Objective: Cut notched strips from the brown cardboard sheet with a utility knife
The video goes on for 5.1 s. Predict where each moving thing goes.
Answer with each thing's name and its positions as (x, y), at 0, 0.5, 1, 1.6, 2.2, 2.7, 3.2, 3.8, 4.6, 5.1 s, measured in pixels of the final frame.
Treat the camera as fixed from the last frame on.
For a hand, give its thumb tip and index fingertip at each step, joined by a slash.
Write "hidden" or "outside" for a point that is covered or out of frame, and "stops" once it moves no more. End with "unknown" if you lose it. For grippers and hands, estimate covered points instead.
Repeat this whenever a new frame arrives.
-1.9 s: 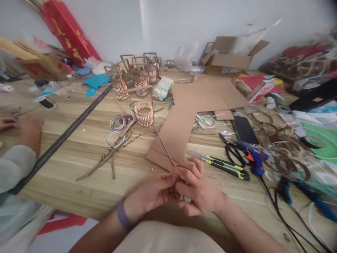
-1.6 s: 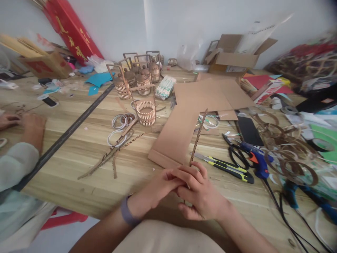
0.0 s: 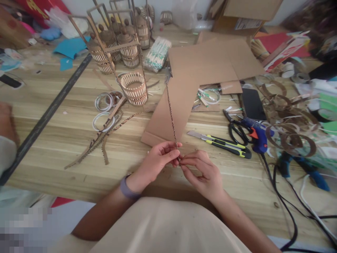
narrow brown cardboard strip: (172, 123) (174, 122) (181, 125) (186, 126) (189, 131) (200, 130) (182, 109) (165, 133) (181, 129) (192, 138)
left hand: (183, 151)/(182, 147) (186, 155)/(185, 148) (185, 156)/(183, 153) (181, 158)/(183, 159) (179, 165)/(178, 172) (177, 170)/(177, 176) (175, 166)/(174, 175) (175, 168)/(175, 176) (174, 169)/(172, 177) (173, 176)/(171, 182)
right hand: (183, 164)/(180, 166) (186, 161)/(183, 164) (184, 160)/(182, 165) (185, 162)/(183, 168) (184, 165)/(185, 170) (182, 167)/(183, 172) (183, 165)/(181, 170) (182, 167)/(179, 169) (182, 171)/(185, 176) (186, 175)/(188, 180)

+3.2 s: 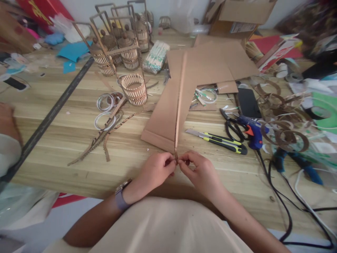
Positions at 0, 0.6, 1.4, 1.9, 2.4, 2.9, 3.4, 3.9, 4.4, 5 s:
narrow brown cardboard strip: (180, 108) (164, 131) (180, 127) (190, 134) (189, 133) (188, 134) (188, 133) (185, 131) stops
left hand: (174, 162)/(173, 171) (174, 164)/(173, 171) (172, 165)/(171, 173) (172, 171)/(170, 176) (177, 167)/(175, 173) (178, 169)/(175, 173) (177, 166)/(174, 171) (175, 171)/(171, 175) (178, 165)/(177, 171) (176, 164)/(177, 171)
right hand: (181, 161)/(180, 165) (181, 163)/(178, 165) (180, 167)/(183, 171) (185, 170)/(186, 174) (182, 167)/(180, 165) (183, 164)/(179, 167) (182, 166)/(179, 168) (186, 164)/(184, 168) (182, 165)/(180, 169) (183, 163)/(179, 166)

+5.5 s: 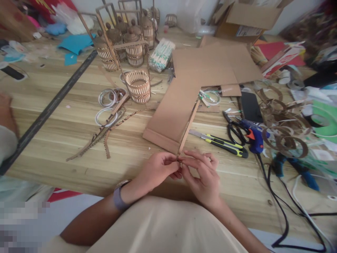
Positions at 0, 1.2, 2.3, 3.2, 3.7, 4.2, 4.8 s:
narrow brown cardboard strip: (187, 130) (188, 131) (187, 134) (188, 135) (188, 134) (187, 134) (185, 138)
left hand: (182, 164)/(182, 168) (181, 164)/(182, 169) (182, 169)/(186, 175) (181, 171)/(182, 176) (179, 171)/(180, 177) (182, 167)/(181, 171) (178, 165)/(176, 172)
right hand: (184, 162)/(182, 166) (188, 161)/(187, 164) (185, 163)/(182, 163) (188, 166)/(178, 166) (186, 159)/(181, 165) (184, 160)/(182, 165) (177, 165)/(186, 149)

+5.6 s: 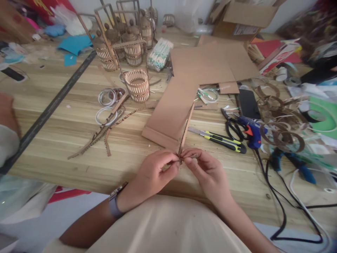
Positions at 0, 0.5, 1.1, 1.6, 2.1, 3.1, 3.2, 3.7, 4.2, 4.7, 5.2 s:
narrow brown cardboard strip: (185, 133) (185, 132) (190, 135) (189, 135) (189, 136) (198, 138) (200, 136) (191, 137) (191, 138) (189, 136) (195, 135)
left hand: (176, 162)/(179, 168) (182, 161)/(183, 159) (182, 159)/(186, 164) (184, 160)/(186, 165) (182, 160)/(182, 170) (182, 165)/(188, 167) (181, 164)/(187, 163) (180, 162)/(183, 164) (180, 163)/(182, 168) (178, 164)/(183, 168) (177, 159)/(177, 165)
right hand: (185, 157)/(184, 160) (185, 159)/(183, 160) (190, 154)/(188, 157) (184, 157)/(184, 153) (188, 161)/(182, 162) (193, 157)/(192, 161) (194, 156)/(193, 161) (184, 159)/(188, 156) (187, 160)/(185, 165) (190, 160)/(189, 165) (188, 158)/(191, 150)

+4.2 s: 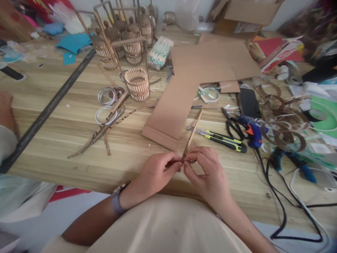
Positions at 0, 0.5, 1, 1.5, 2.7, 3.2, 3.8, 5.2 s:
narrow brown cardboard strip: (191, 137) (189, 135) (196, 134) (189, 121) (177, 131) (178, 132) (178, 130) (177, 127)
left hand: (180, 163)/(182, 167) (179, 164)/(183, 167) (178, 158)/(178, 165) (177, 155)/(177, 162) (177, 157)/(180, 160) (175, 159)/(176, 168) (176, 156)/(180, 162) (174, 150)/(177, 157)
right hand: (187, 159)/(186, 165) (191, 160)/(189, 164) (188, 158)/(191, 149) (179, 159)/(176, 154) (182, 157)/(179, 158) (182, 155)/(179, 160) (179, 158)/(176, 163) (173, 151)/(172, 154)

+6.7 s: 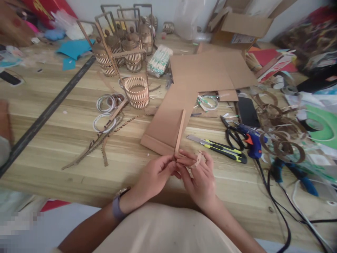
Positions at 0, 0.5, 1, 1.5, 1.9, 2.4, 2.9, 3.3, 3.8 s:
narrow brown cardboard strip: (179, 138) (178, 140) (181, 142) (178, 143) (177, 145) (178, 147) (177, 144) (179, 149) (177, 149)
left hand: (179, 161)/(184, 165) (179, 163)/(184, 164) (180, 166)/(185, 171) (181, 165)/(184, 171) (181, 167)/(185, 169) (180, 168)/(186, 171) (179, 165)/(184, 168) (178, 169)/(185, 167) (179, 168)/(183, 171)
right hand: (180, 162)/(177, 164) (181, 163)/(177, 165) (186, 163)/(180, 164) (182, 165)/(178, 165) (184, 165)/(179, 167) (184, 165)/(179, 166) (180, 166)/(177, 165) (187, 164)/(181, 165) (181, 166)/(177, 167)

